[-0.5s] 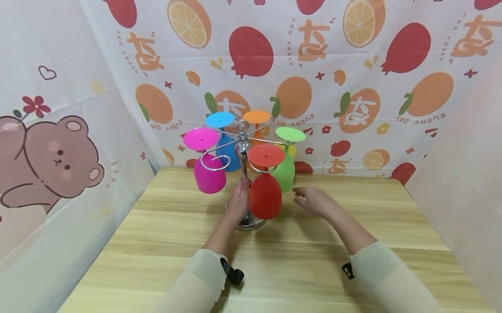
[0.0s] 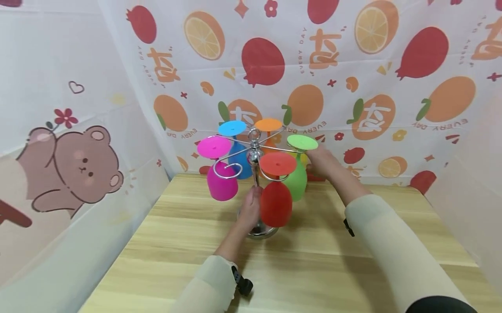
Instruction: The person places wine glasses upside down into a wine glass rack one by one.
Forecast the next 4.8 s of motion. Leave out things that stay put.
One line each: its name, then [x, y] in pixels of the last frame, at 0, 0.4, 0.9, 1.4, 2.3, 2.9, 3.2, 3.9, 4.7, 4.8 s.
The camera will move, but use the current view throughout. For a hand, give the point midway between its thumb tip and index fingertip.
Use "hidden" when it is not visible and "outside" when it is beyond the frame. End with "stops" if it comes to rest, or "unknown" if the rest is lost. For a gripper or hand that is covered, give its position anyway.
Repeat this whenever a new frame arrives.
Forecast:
chrome wine glass rack with hanging colored glasses: [256, 175] [255, 175] [258, 174] [258, 175] [270, 172] stops
yellow plastic wine glass: [304, 161] [305, 162] [305, 163] [304, 171] [336, 188] [338, 188] [338, 189] [363, 206] [330, 201] [329, 201]
left hand: [248, 191] [248, 191] [249, 190] [250, 191] [259, 187] [259, 187] [259, 191] [252, 192] [236, 189] [238, 191]

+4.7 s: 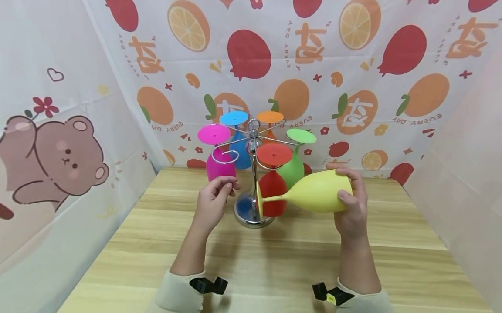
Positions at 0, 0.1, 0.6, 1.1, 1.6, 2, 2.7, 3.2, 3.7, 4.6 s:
yellow plastic wine glass: [311, 193] [309, 193] [289, 195] [268, 202] [267, 202] [263, 202] [261, 206] [262, 198] [256, 195] [252, 187]
left hand: [221, 183] [223, 184] [249, 221] [253, 197] [251, 196] [246, 189] [243, 190] [246, 193] [236, 187] [235, 190]
right hand: [326, 182] [325, 182] [307, 191] [284, 201] [282, 202] [275, 209] [269, 207] [269, 211] [260, 211] [248, 212]

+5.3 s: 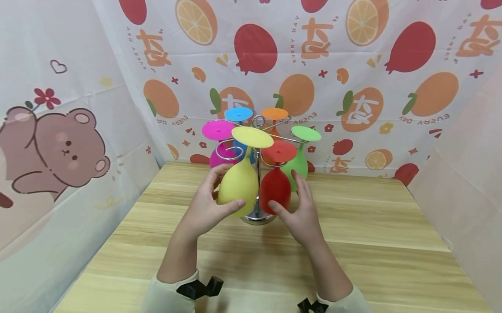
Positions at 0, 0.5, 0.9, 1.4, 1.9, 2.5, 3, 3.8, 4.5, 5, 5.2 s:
yellow plastic wine glass: [241, 180] [239, 178] [240, 177] [240, 174] [225, 168] [225, 169] [234, 172] [237, 175] [233, 171] [236, 173] [237, 176]
left hand: [225, 183] [226, 182] [226, 181] [226, 177] [209, 169] [208, 169] [218, 176] [222, 177] [217, 173] [221, 176] [222, 179]

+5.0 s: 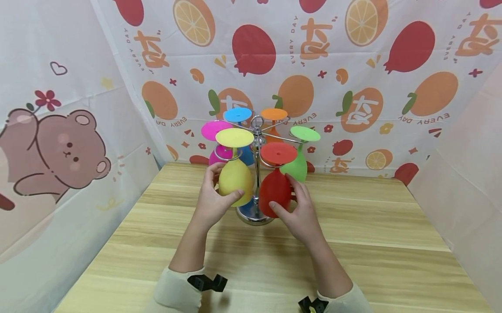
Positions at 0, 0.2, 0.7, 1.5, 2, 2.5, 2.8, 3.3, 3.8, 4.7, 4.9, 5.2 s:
left hand: [221, 178] [222, 180] [222, 182] [222, 183] [224, 180] [225, 180] [225, 179] [225, 178] [224, 175] [209, 150] stops

